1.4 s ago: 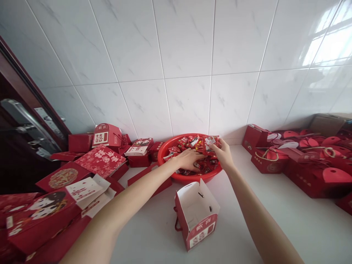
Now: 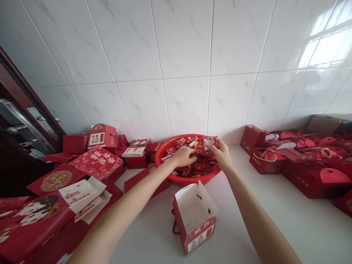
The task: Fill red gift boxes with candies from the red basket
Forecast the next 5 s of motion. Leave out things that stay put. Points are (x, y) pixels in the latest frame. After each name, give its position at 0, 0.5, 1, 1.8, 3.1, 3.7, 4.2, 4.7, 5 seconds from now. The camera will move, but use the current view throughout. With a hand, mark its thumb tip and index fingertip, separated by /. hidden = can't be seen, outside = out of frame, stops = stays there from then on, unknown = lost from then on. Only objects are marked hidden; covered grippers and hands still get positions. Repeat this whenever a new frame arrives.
red candy packet: hidden hidden hidden hidden hidden (194, 169) (194, 150) (193, 144) (187, 143)
left hand: (195, 156)/(196, 159) (199, 152)/(206, 143) (197, 150)/(199, 145) (201, 171)/(200, 168) (201, 175)/(195, 173) (199, 164)/(199, 163) (194, 144)/(194, 142) (189, 146)/(192, 137) (185, 145)/(189, 137)

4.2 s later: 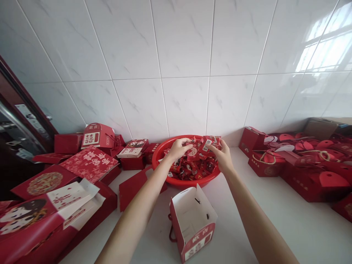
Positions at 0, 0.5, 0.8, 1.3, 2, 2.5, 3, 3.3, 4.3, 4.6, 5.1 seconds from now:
red candy packet: (193, 152) (192, 145) (185, 144) hidden hidden hidden hidden hidden hidden hidden hidden
left hand: (193, 145)/(193, 143) (187, 148)/(191, 138) (184, 146)/(187, 138) (197, 178)/(200, 175) (196, 158)/(199, 159) (195, 145)/(197, 142) (195, 145)/(197, 143) (197, 149)/(199, 146) (199, 178)/(205, 173) (201, 179)/(204, 176) (199, 167)/(203, 164)

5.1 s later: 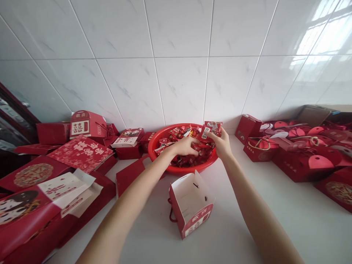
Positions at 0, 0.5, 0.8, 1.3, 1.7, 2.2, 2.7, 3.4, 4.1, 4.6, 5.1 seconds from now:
bunch of red candy packets: (212, 130) (212, 130) (211, 131) (211, 131) (210, 131) (210, 131) (210, 131) (214, 128) (221, 132) (215, 135) (182, 182)
red snack packet with white label: hidden hidden hidden hidden hidden (195, 132) (196, 141) (182, 142) (194, 185) hidden hidden
left hand: (197, 155)/(200, 152) (188, 140)/(194, 133) (189, 144)/(191, 131) (189, 138)/(190, 131) (189, 144)/(189, 135) (190, 130)/(190, 135) (199, 136)/(195, 141) (181, 147)/(184, 143) (188, 187)/(183, 192) (185, 193)/(199, 187) (173, 209)/(180, 197)
right hand: (205, 131)/(210, 128) (205, 131)/(210, 128) (204, 132)/(209, 128) (204, 133)/(208, 128) (203, 133)/(208, 129) (203, 133)/(207, 128) (202, 133)/(207, 128) (214, 131)/(207, 122) (220, 141)/(213, 128) (215, 145)/(209, 135) (189, 193)/(179, 186)

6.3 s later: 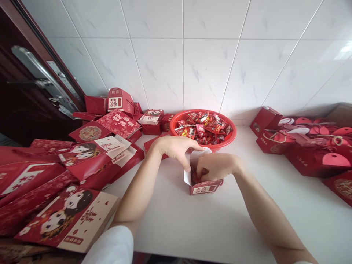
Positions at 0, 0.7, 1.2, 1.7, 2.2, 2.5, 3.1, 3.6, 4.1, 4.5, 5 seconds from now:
left hand: (188, 173)/(207, 153) (190, 171)/(206, 153) (191, 171)/(203, 155) (190, 171)/(208, 149) (199, 168)/(206, 149) (207, 168)/(210, 145) (214, 164)/(205, 164) (212, 173)/(209, 166) (212, 169)/(200, 154) (197, 156)/(195, 162) (191, 169)/(187, 172)
right hand: (207, 180)/(206, 186) (210, 164)/(206, 170) (207, 162)/(197, 166) unknown

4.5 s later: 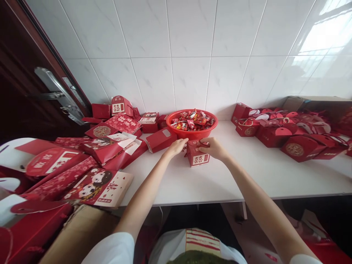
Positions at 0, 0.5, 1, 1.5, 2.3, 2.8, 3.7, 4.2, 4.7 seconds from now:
red gift box with cream label and cord handle: (199, 153) (200, 153) (202, 145) (225, 147) hidden hidden hidden hidden hidden
left hand: (189, 140)/(189, 146) (185, 149)/(182, 151) (208, 125)/(206, 129) (232, 128)/(228, 132) (204, 148)/(196, 153) (197, 147)/(187, 152) (161, 137)/(162, 137) (151, 150)/(152, 151) (149, 148)/(150, 146)
right hand: (198, 149)/(201, 149) (200, 149)/(204, 149) (201, 129)/(207, 131) (230, 128)/(229, 130) unknown

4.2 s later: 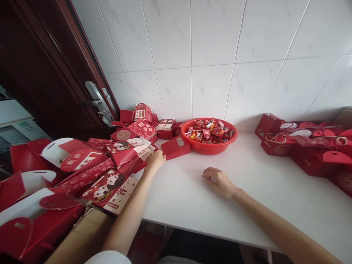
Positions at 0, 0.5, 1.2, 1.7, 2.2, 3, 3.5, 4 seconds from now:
plain red gift box with oval window: (175, 148) (179, 151) (210, 160) (213, 165) (214, 167) (210, 168) stops
left hand: (164, 157)/(165, 158) (161, 156)/(163, 154) (202, 137)/(206, 141) (210, 149)/(209, 148) (213, 151)/(210, 150) (208, 130)/(206, 134) (206, 149)/(206, 142) (206, 149)/(205, 143)
right hand: (207, 178)/(203, 181) (211, 171)/(207, 172) (222, 162)/(217, 155) (226, 155)/(223, 144) (228, 153)/(221, 150) (232, 126)/(229, 129) (213, 138)/(213, 139) (208, 140)/(213, 143)

